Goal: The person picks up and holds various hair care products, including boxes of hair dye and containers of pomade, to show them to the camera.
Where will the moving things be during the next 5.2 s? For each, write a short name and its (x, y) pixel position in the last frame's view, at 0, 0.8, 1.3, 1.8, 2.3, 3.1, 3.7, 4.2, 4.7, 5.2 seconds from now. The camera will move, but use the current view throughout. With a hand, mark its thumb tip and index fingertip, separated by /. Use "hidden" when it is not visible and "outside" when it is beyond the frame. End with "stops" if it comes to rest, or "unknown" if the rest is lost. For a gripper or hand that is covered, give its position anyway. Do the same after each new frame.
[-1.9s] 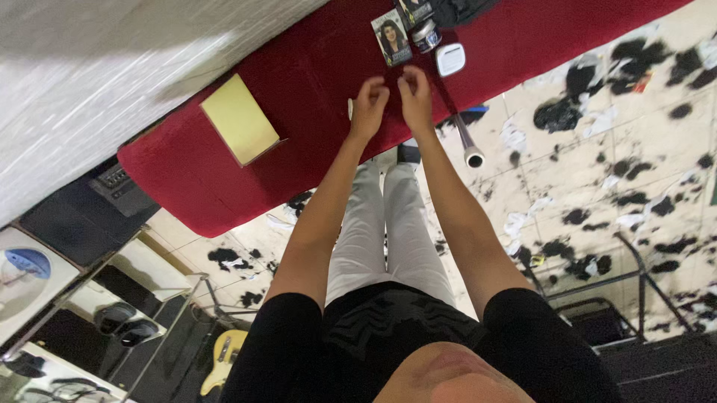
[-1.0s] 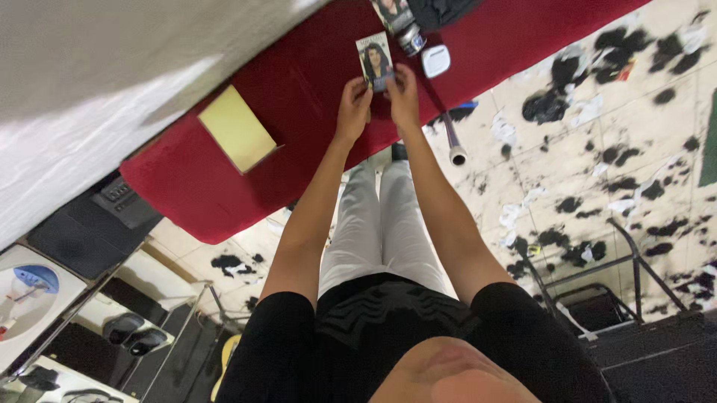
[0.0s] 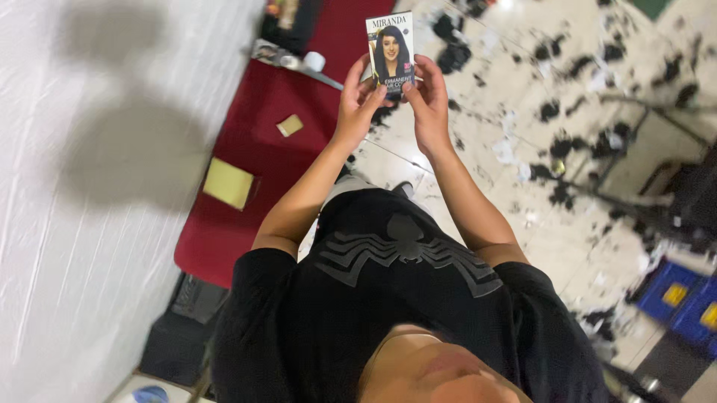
Miranda hair dye box: (391, 54) (617, 134) (618, 113) (606, 126) (601, 159) (618, 123) (608, 107) (625, 164) (712, 345) (688, 383)
left hand: (383, 86)/(369, 54) (576, 151)/(583, 118) (577, 129)/(588, 96) (597, 142)/(646, 109) (599, 163)/(646, 122) (614, 72)/(643, 102) (610, 71)/(636, 103) (628, 129)/(640, 151) (694, 312)/(708, 299) (655, 353)/(667, 351)
right hand: (403, 86)/(415, 56) (584, 149)/(624, 120) (655, 134)/(674, 113) (609, 129)/(593, 115) (612, 154)/(595, 150) (608, 129)/(635, 102) (582, 126)/(640, 103) (608, 185)/(663, 184) (661, 335)/(691, 341) (660, 373)/(670, 374)

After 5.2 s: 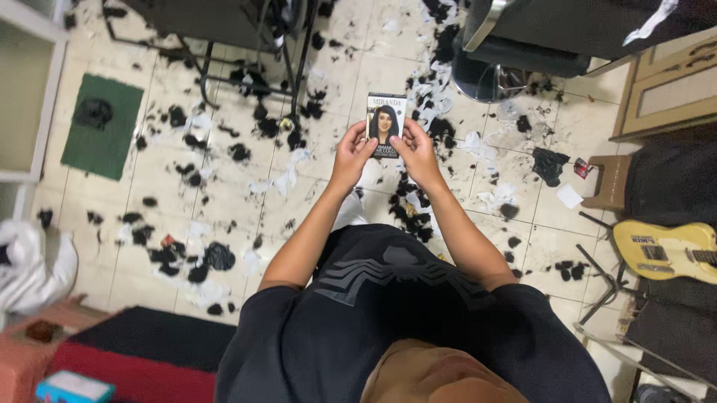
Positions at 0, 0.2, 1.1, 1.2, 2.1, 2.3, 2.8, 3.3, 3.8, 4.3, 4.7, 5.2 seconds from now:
Miranda hair dye box: (385, 125) (381, 80) outside outside outside outside outside outside outside outside outside outside
left hand: (376, 140)/(372, 120) (372, 99)/(371, 81) outside outside outside outside outside outside outside outside outside outside
right hand: (392, 137)/(394, 117) (388, 96)/(388, 80) outside outside outside outside outside outside outside outside outside outside

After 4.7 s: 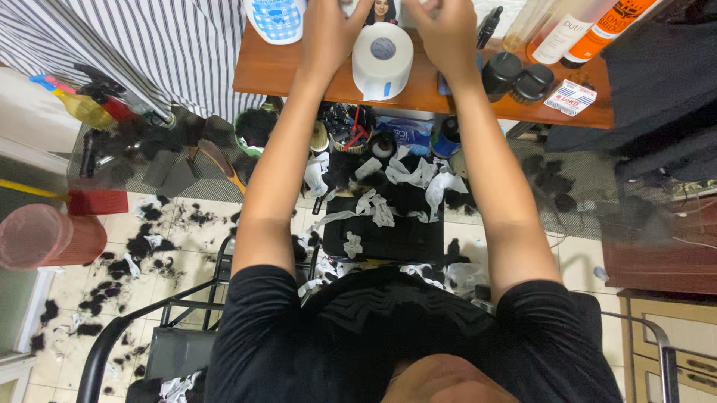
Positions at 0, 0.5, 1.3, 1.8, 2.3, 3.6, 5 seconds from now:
left hand: outside (366, 138)/(365, 119) (327, 358)/(312, 350) outside outside outside outside
right hand: (408, 2)/(425, 3) (412, 130)/(409, 117) (330, 323)/(323, 323) outside outside outside outside

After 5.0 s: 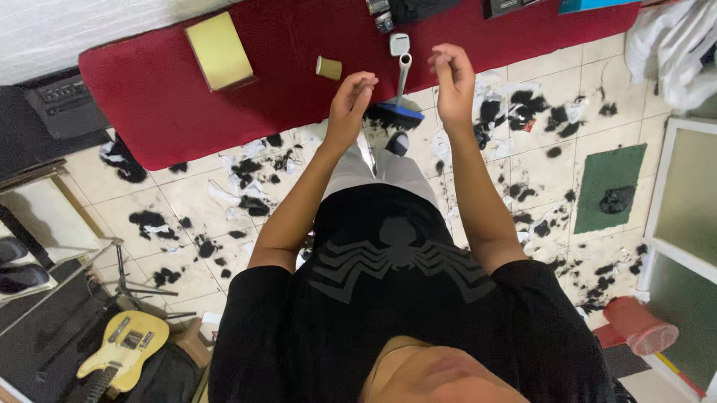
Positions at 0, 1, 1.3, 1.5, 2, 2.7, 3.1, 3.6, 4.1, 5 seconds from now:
black square pomade tub with white label: (400, 45) (397, 66) (400, 57) (402, 51) outside (577, 245) (518, 373) outside outside outside
left hand: (368, 89)/(373, 76) (389, 64)/(385, 61) (394, 61)/(392, 60) (395, 51)/(392, 43) outside (556, 249)/(594, 220) (525, 362)/(523, 358) outside outside outside
right hand: (439, 57)/(435, 50) (406, 59)/(407, 62) (407, 59)/(405, 68) (412, 45)/(412, 47) (479, 2)/outside (564, 257)/(598, 256) (510, 397)/(516, 385) outside outside outside

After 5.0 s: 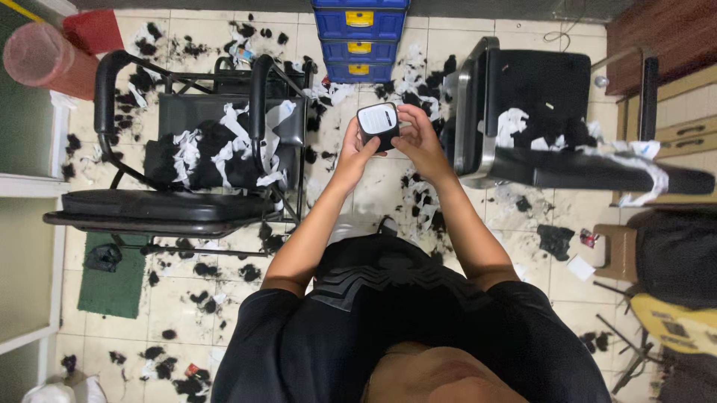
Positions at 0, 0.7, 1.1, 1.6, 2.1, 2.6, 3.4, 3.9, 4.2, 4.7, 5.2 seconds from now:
black square pomade tub with white label: (379, 125) outside outside outside outside outside outside hidden hidden hidden hidden
left hand: (378, 140)/(370, 114) outside outside outside outside outside outside outside (283, 30)/(279, 22) (290, 212)/(265, 233) (337, 329)/(331, 357)
right hand: (393, 143)/(399, 109) outside outside outside outside outside outside outside outside/(282, 11) (279, 210)/(269, 227) (328, 345)/(338, 360)

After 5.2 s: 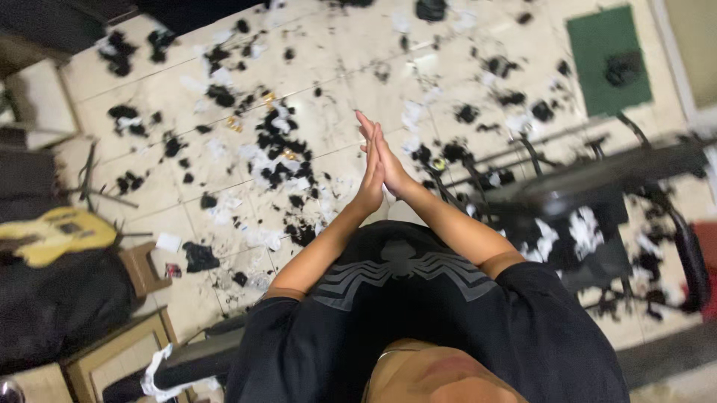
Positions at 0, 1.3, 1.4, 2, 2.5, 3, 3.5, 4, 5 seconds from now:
left hand: (378, 159)/(372, 124) outside outside outside outside outside outside outside outside
right hand: (380, 135)/(362, 117) outside outside outside outside outside outside outside outside

